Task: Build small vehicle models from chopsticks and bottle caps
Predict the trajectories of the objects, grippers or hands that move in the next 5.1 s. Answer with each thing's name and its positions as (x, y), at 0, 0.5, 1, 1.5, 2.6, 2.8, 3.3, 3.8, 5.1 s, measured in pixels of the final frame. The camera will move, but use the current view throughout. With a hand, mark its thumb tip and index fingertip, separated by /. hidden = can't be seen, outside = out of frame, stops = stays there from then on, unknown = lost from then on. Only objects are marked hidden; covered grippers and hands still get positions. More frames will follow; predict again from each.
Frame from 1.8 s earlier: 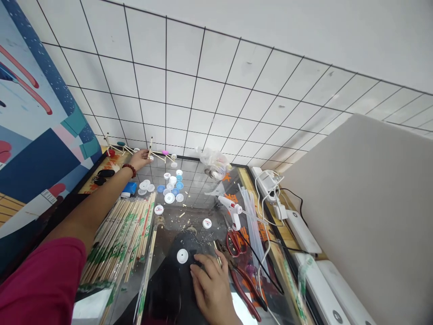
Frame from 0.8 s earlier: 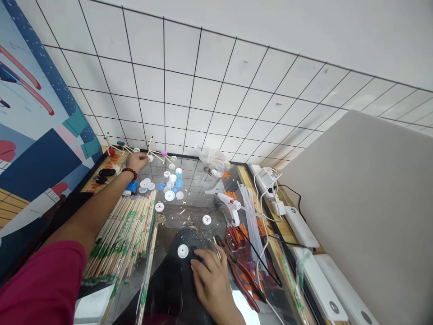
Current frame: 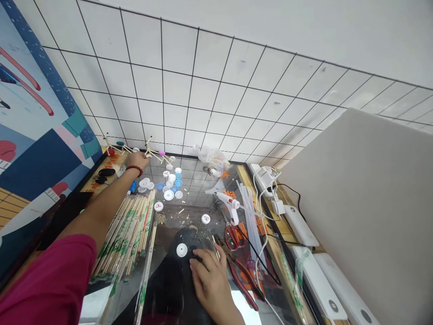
long chopstick piece: (217, 246) (217, 246) (217, 246) (217, 246) (218, 238) (220, 242) (212, 257) (154, 221) hidden
short chopstick piece: hidden hidden hidden (213, 306) (213, 306) (213, 306) (213, 306) (213, 306) (178, 271)
left hand: (153, 160)/(146, 160) (152, 159)/(146, 160) (157, 208)/(155, 208) (145, 244)/(149, 248) (145, 242)/(145, 238) (146, 243)/(145, 238) (156, 260)/(159, 244) (162, 224)/(166, 224) (179, 258)/(182, 252)
right hand: (198, 265)/(190, 263) (198, 265)/(190, 264) (192, 265)/(188, 258) (178, 259)/(178, 251) (220, 269)/(222, 269) (225, 270)/(226, 269) (212, 295)/(210, 291) (217, 275)/(217, 270) (186, 262)/(186, 258)

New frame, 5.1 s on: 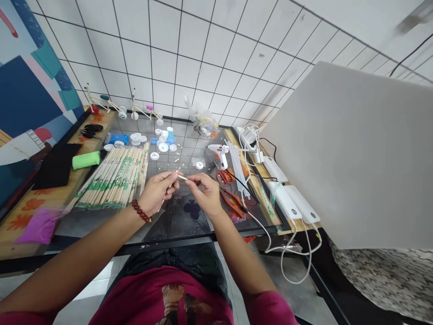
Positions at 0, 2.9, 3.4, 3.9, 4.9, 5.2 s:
short chopstick piece: (182, 177) (96, 105) (96, 106) (142, 106) (194, 190) (186, 182)
left hand: (181, 173)/(182, 176) (94, 108)/(93, 109) (94, 108)/(93, 110) (139, 124)/(135, 118) (198, 191)/(192, 185) (192, 184)/(184, 181)

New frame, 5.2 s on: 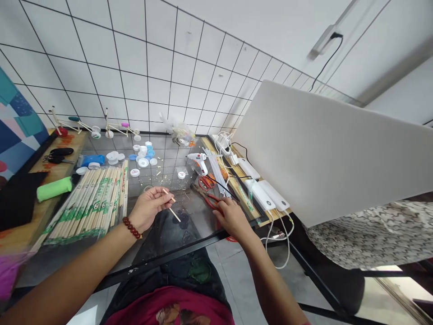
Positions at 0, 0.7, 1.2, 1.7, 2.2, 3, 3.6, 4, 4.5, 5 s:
short chopstick piece: (168, 195) (167, 191) (170, 194) (159, 185) (156, 188) (148, 177) (151, 179) (153, 183) (153, 184) (155, 186)
red-handled pliers: (210, 200) (200, 175) (185, 172) (182, 178) (178, 182) (171, 187) (169, 189) (169, 190) stops
left hand: (175, 195)/(168, 193) (168, 188)/(167, 189) (173, 192)/(172, 193) (162, 182)/(164, 189) (161, 182)/(162, 185) (153, 176)/(153, 182) (155, 178)/(155, 186) (156, 184)/(156, 191) (157, 184)/(155, 194) (160, 186)/(157, 196)
right hand: (216, 211)/(216, 209) (202, 190)/(199, 191) (180, 197)/(178, 183) (185, 192)/(174, 180) (176, 211)/(168, 193) (176, 210)/(167, 193) (175, 211)/(166, 196) (175, 212)/(164, 197) (172, 215)/(162, 202) (173, 211)/(173, 203)

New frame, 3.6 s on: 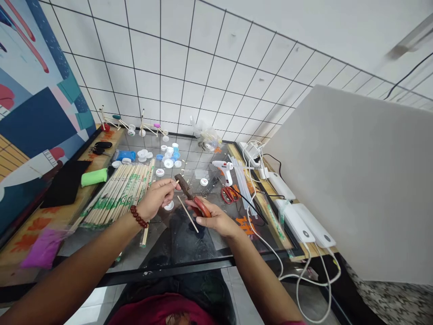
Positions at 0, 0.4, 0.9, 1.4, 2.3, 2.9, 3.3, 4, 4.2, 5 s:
short chopstick piece: (176, 183) (177, 187) (177, 189) (179, 191) (178, 189) (178, 190) (171, 186) (167, 174) (164, 175) (172, 179)
red-handled pliers: (191, 196) (191, 197) (191, 198) (192, 200) (191, 196) (190, 195) (186, 189) (181, 177) (178, 176) (192, 177)
left hand: (181, 183)/(179, 190) (180, 189)/(178, 195) (181, 189)/(177, 198) (184, 192)/(179, 201) (177, 188)/(179, 196) (178, 191)/(179, 198) (173, 186)/(174, 192) (166, 174)/(170, 180) (165, 175)/(170, 181) (176, 179)/(178, 182)
right hand: (195, 222)/(187, 202) (195, 222)/(185, 203) (192, 225)/(183, 208) (193, 220)/(193, 211) (193, 213)/(196, 208) (197, 209)/(195, 206) (192, 202)/(190, 195) (185, 187)/(184, 181) (185, 187)/(185, 181) (190, 198)/(187, 187)

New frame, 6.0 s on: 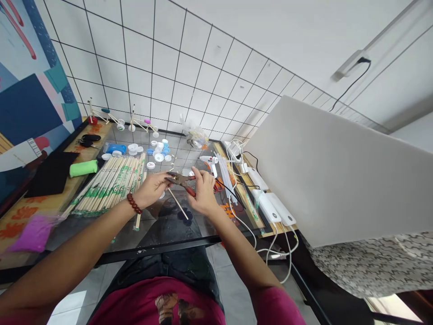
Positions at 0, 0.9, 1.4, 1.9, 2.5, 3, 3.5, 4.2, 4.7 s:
short chopstick piece: (167, 179) (165, 182) (173, 188) (166, 189) (168, 178) (170, 181) (172, 184) (169, 178) (168, 177)
red-handled pliers: (183, 182) (178, 189) (182, 195) (187, 200) (183, 183) (182, 187) (183, 187) (180, 182) (178, 180)
left hand: (168, 182)/(172, 188) (172, 182)/(166, 190) (179, 187)/(173, 194) (178, 175)/(175, 181) (174, 176)/(170, 182) (170, 181)/(167, 191) (173, 184)/(171, 193) (170, 180)/(170, 187) (170, 176)/(168, 184)
right hand: (189, 194)/(192, 168) (180, 206)/(179, 200) unknown

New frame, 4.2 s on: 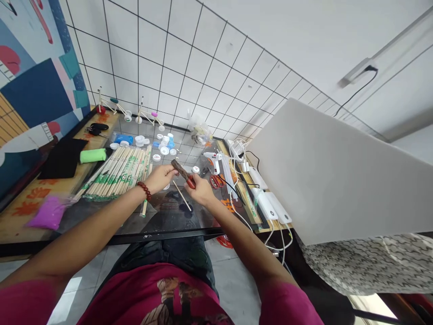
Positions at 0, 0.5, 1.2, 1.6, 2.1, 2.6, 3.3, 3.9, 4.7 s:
short chopstick piece: (175, 171) (174, 169) (170, 165) (169, 164) (168, 166) (170, 165) (175, 163) (177, 168) (178, 165)
red-handled pliers: (185, 175) (183, 174) (180, 171) (179, 168) (179, 170) (182, 168) (190, 172) (189, 177) (201, 180)
left hand: (177, 172)/(176, 179) (177, 168)/(174, 177) (178, 166)/(176, 165) (176, 165)/(175, 165) (169, 167)/(172, 173) (174, 168)/(174, 170) (176, 166)/(177, 170) (179, 175)/(180, 181) (182, 167)/(181, 171)
right hand: (186, 186)/(188, 182) (186, 185)/(187, 180) (185, 182)/(185, 179) (182, 180)/(183, 176) (185, 182)/(185, 178) (187, 180)/(188, 176) (196, 186)/(194, 170) (195, 187)/(197, 171) (203, 192)/(193, 181)

